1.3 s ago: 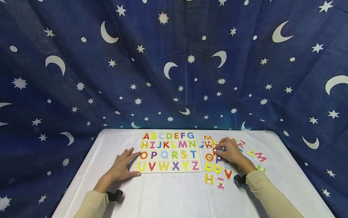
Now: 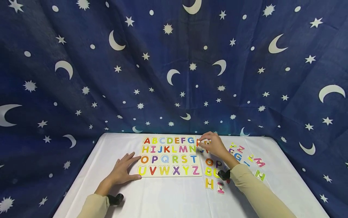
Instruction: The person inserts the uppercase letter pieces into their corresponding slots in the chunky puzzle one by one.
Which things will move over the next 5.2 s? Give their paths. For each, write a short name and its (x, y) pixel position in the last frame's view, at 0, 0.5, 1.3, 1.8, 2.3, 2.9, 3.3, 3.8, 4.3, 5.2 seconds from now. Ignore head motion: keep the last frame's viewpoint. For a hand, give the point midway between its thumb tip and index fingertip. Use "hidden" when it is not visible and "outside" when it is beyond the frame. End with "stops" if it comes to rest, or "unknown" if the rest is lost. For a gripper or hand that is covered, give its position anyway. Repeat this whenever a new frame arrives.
red letter A piece: (198, 144) (172, 138) (148, 141) stops
right hand: (200, 144) (173, 139) (149, 140) (147, 141) (147, 142) (150, 140) (158, 141) (192, 142) (209, 153) (210, 173)

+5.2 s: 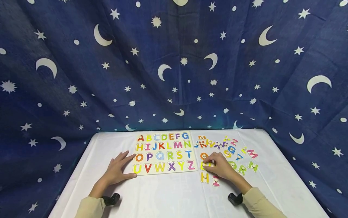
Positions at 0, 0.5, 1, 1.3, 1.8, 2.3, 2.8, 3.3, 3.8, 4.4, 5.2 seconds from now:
yellow letter B piece: (204, 166) (204, 166) (203, 166) (201, 159) (181, 140) (162, 134) (149, 137) stops
right hand: (205, 167) (204, 167) (204, 167) (202, 160) (182, 141) (163, 133) (150, 137) (148, 139) (148, 140) (148, 140) (164, 133)

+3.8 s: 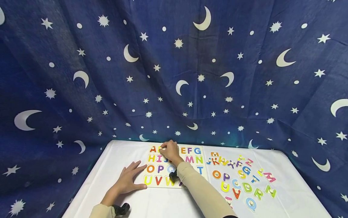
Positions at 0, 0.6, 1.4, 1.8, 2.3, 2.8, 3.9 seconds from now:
right hand: (161, 150) (161, 150) (177, 145) (192, 151) (209, 156) (228, 162) (239, 183)

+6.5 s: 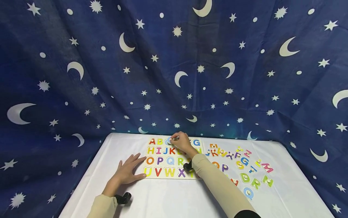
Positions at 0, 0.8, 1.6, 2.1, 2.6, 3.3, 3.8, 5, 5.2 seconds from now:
right hand: (171, 141) (168, 143) (168, 142) (172, 139) (170, 142) (167, 143) (170, 141) (241, 165) (246, 172)

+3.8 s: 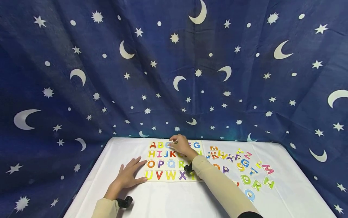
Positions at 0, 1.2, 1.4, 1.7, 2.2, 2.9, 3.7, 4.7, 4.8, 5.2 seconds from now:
green letter D piece: (246, 180) (246, 180) (246, 180) (246, 178) (245, 178) (245, 178) (225, 155) (184, 144) (181, 143) (176, 144)
right hand: (170, 143) (241, 166) (246, 173) (248, 179) (248, 179) (248, 179) (228, 156) (185, 143) (182, 143) (177, 144)

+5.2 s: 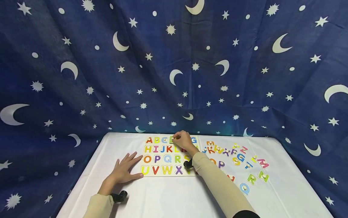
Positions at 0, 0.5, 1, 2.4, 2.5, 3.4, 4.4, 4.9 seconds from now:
right hand: (173, 140) (173, 140) (172, 141) (209, 141) (212, 141) (231, 136) (211, 144) (213, 144)

